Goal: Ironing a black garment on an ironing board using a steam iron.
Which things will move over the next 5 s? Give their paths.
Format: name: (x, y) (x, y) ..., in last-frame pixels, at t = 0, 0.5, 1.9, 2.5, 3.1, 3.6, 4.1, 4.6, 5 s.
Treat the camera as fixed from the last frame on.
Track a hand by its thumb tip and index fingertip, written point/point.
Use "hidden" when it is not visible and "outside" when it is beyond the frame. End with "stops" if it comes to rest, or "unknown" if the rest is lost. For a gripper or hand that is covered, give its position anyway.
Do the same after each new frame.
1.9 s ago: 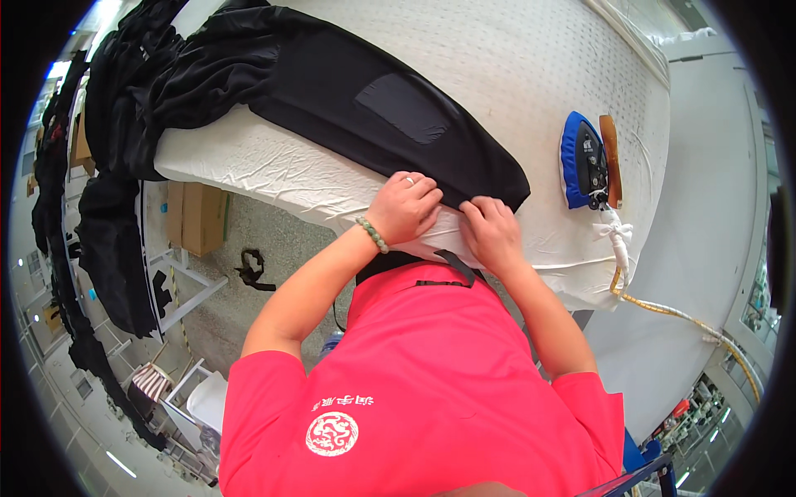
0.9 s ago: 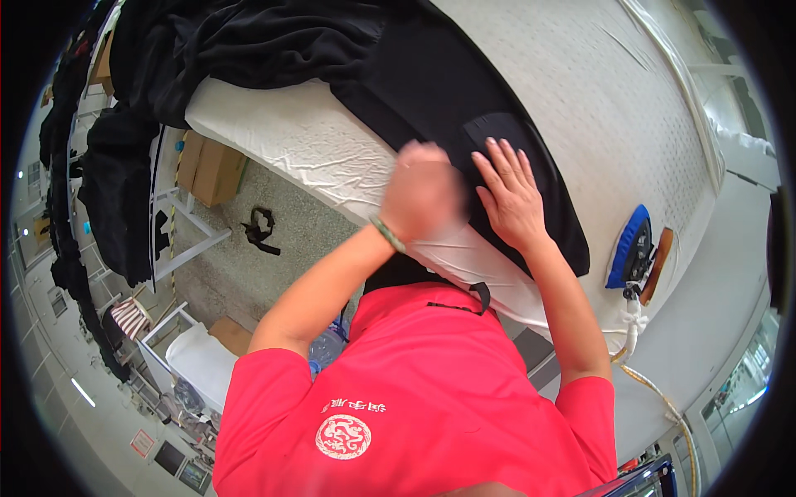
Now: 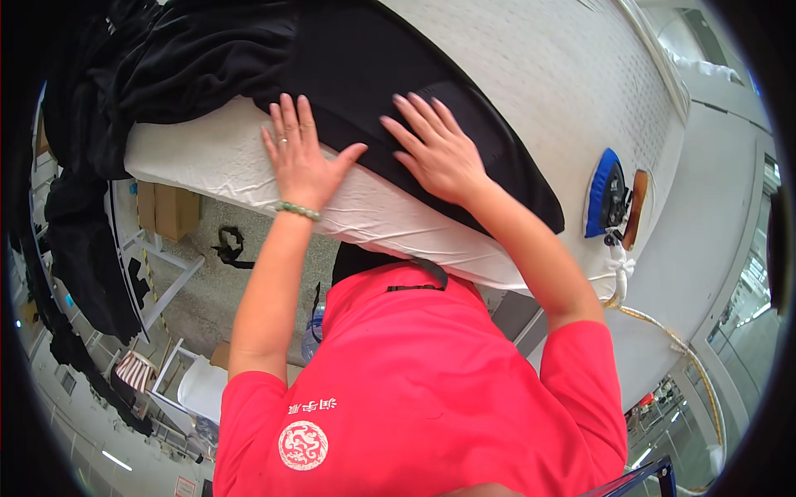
black jacket: (280, 62) (285, 67) (393, 141) (201, 24) (201, 24) (201, 24) (201, 24) (198, 21) (88, 101)
blue steam iron with wooden handle: (613, 199) (613, 199) (611, 191) (485, 191) (317, 101) (614, 161) (612, 188) (609, 179) (617, 185)
left hand: (358, 145)/(297, 94) (488, 264)/(506, 223) (549, 250)/(562, 214) (554, 261)/(564, 223) (544, 286)/(563, 245) (397, 123)/(378, 66) outside unknown
right hand: (400, 154)/(390, 117) (542, 239)/(556, 225) (628, 184)/(646, 182) (486, 191)/(507, 177) (311, 84)/(345, 64) (625, 155)/(629, 166) (626, 182)/(625, 193) (623, 166)/(650, 165) (494, 167)/(511, 151)

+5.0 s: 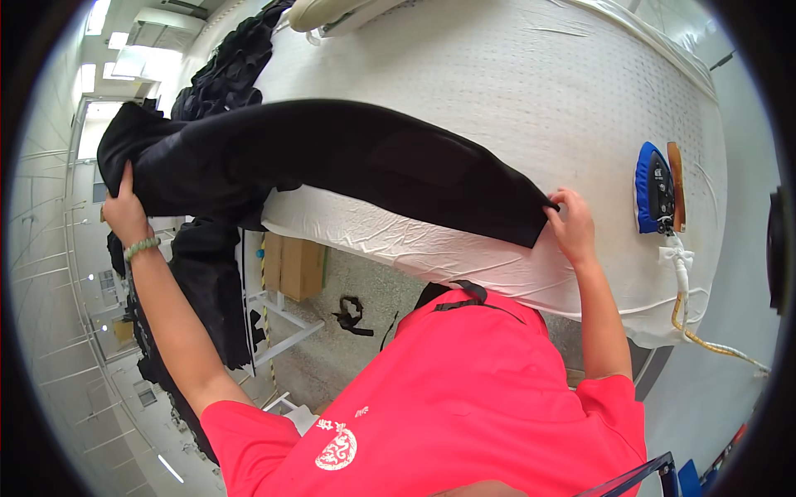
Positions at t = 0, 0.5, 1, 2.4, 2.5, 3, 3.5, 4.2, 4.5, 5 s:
black jacket: (261, 155) (246, 214) (273, 190) (295, 207) (292, 202) (181, 97) outside (447, 167) (441, 177) (431, 176)
cream padded sleeve board: (338, 12) hidden hidden outside (335, 1) stops
left hand: (125, 158)/(129, 169) (103, 243)/(110, 247) (182, 191)/(185, 194) (229, 220)/(235, 211) (222, 213)/(227, 206) (130, 38)/(133, 18) unknown
right hand: (548, 207)/(559, 190) (582, 139)/(581, 127) (452, 126)/(475, 103) (311, 31)/(300, 11) (318, 78)/(310, 60) (363, 206)/(368, 195) (626, 87)/(633, 64) (500, 218)/(513, 194) (508, 223)/(509, 210) (497, 223)/(508, 218)

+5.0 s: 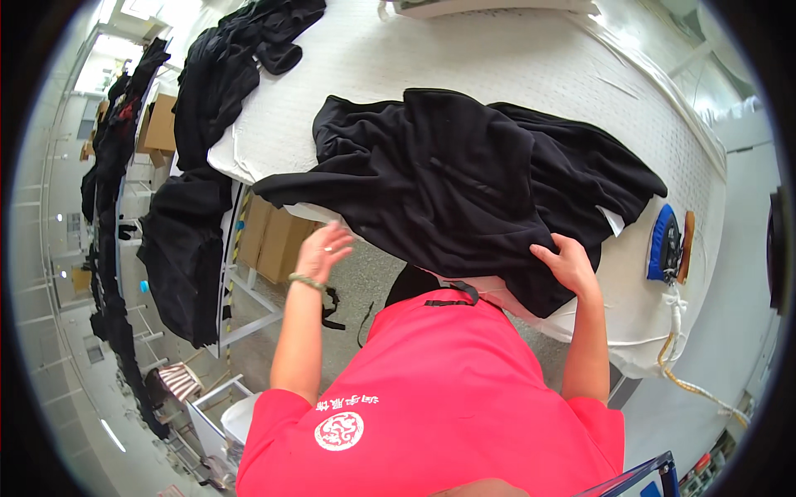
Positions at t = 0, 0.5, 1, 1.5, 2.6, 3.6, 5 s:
black jacket: (466, 186) (487, 192) (500, 312) (618, 10) (500, 151) (488, 153) (504, 152)
left hand: (323, 218)/(332, 227) (379, 181)/(400, 192) (360, 109)/(389, 104) unknown
right hand: (539, 248)/(544, 245) (727, 387)/(727, 348) unknown

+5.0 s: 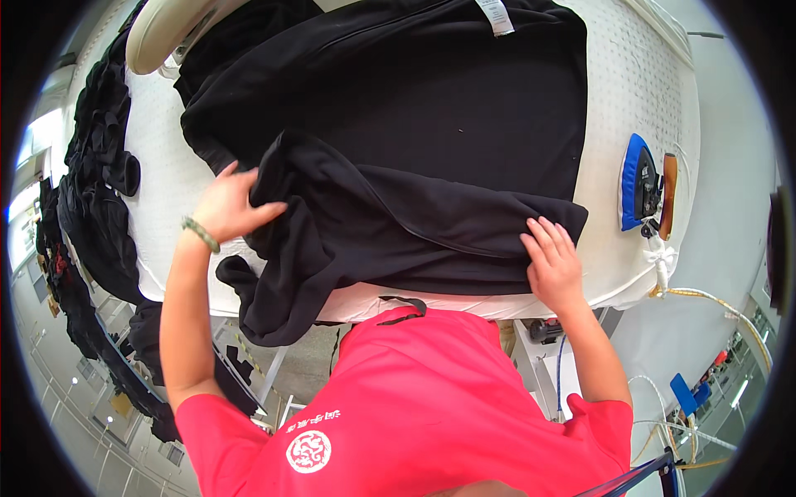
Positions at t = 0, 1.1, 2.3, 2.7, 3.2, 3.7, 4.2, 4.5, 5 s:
black jacket: (398, 155) (389, 150) (403, 169) (411, 186) (391, 181) (396, 186) (383, 185) (389, 184) (394, 180)
left hand: (270, 195)/(260, 180) (337, 278)/(339, 273) (326, 273)/(323, 260) (316, 304)/(309, 272) (341, 299)/(338, 315) (221, 202)/(186, 198) (178, 156)/(172, 160) (219, 157)/(194, 147) (350, 293)/(348, 286)
right hand: (537, 251)/(530, 235) (574, 220)/(580, 222) (556, 263)/(549, 258) (569, 272)/(557, 269) (543, 272)/(543, 274) (573, 167)/(585, 146) (577, 120)/(587, 117) (572, 132)/(585, 128) (545, 260)/(542, 258)

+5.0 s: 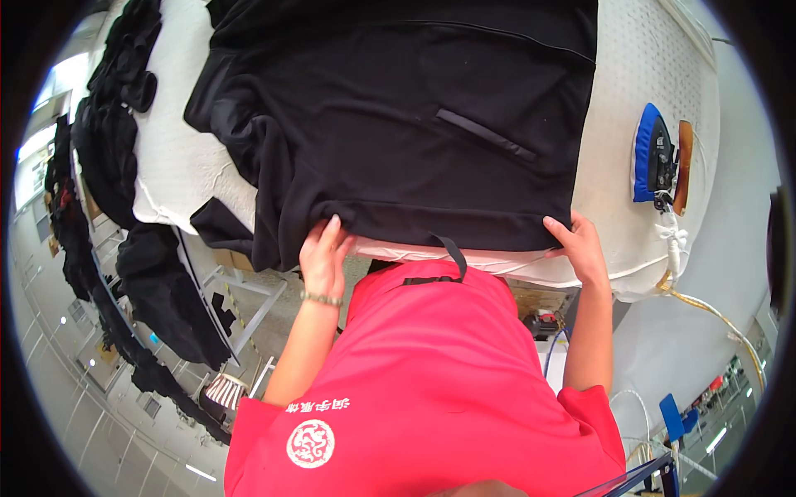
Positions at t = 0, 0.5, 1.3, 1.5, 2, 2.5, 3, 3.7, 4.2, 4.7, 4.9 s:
left hand: (333, 219)/(333, 213) (320, 187)/(310, 174) (338, 203)/(314, 202) (341, 212)/(324, 211) (338, 213)/(327, 213) (325, 243)/(320, 242) (392, 194)/(391, 166) (473, 174)/(479, 125) (467, 243)/(471, 201) (487, 260)/(485, 251) (484, 256)/(483, 249)
right hand: (547, 216)/(544, 218) (571, 220)/(562, 219) (549, 225)/(560, 222) (551, 228)/(566, 214) (375, 202)/(352, 191) (362, 206)/(343, 189) (387, 195)/(380, 164) (520, 189)/(545, 155) (554, 201)/(575, 172) (553, 225)/(561, 214) (551, 221)/(556, 218)

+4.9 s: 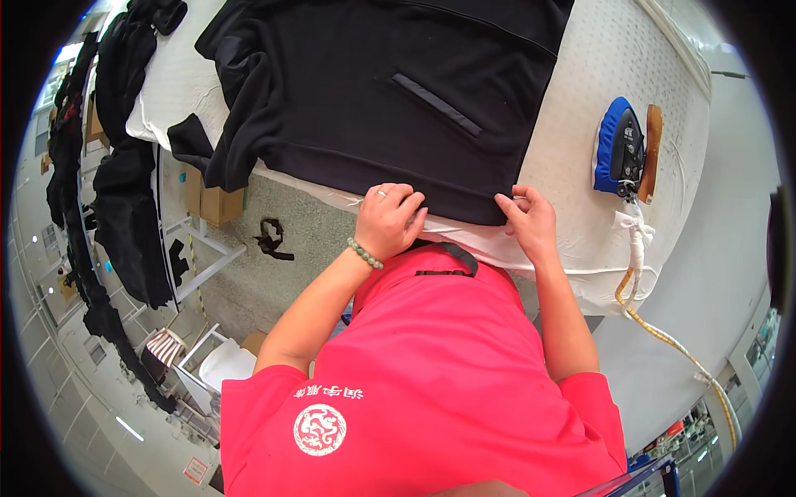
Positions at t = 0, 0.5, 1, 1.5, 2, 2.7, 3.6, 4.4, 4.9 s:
blue steam iron with wooden handle: (626, 149) (626, 149) (626, 149) (626, 149) (630, 149) (405, 143) (440, 89) (614, 155) (609, 150)
left hand: (421, 212)/(420, 203) (498, 186)/(508, 146) (514, 205)/(525, 170) (518, 199)/(534, 167) (532, 224)/(540, 179) (545, 247)/(550, 202) (383, 212)/(396, 206) (394, 73)/(363, 60) (398, 86)/(354, 63)
right hand: (501, 195)/(509, 197) (505, 206)/(510, 207) (472, 89)/(472, 57) (428, 60)/(425, 24) (641, 164)/(662, 158) (415, 139)/(422, 109) (437, 81)/(466, 80) (628, 158)/(639, 150) (511, 132)/(531, 132)

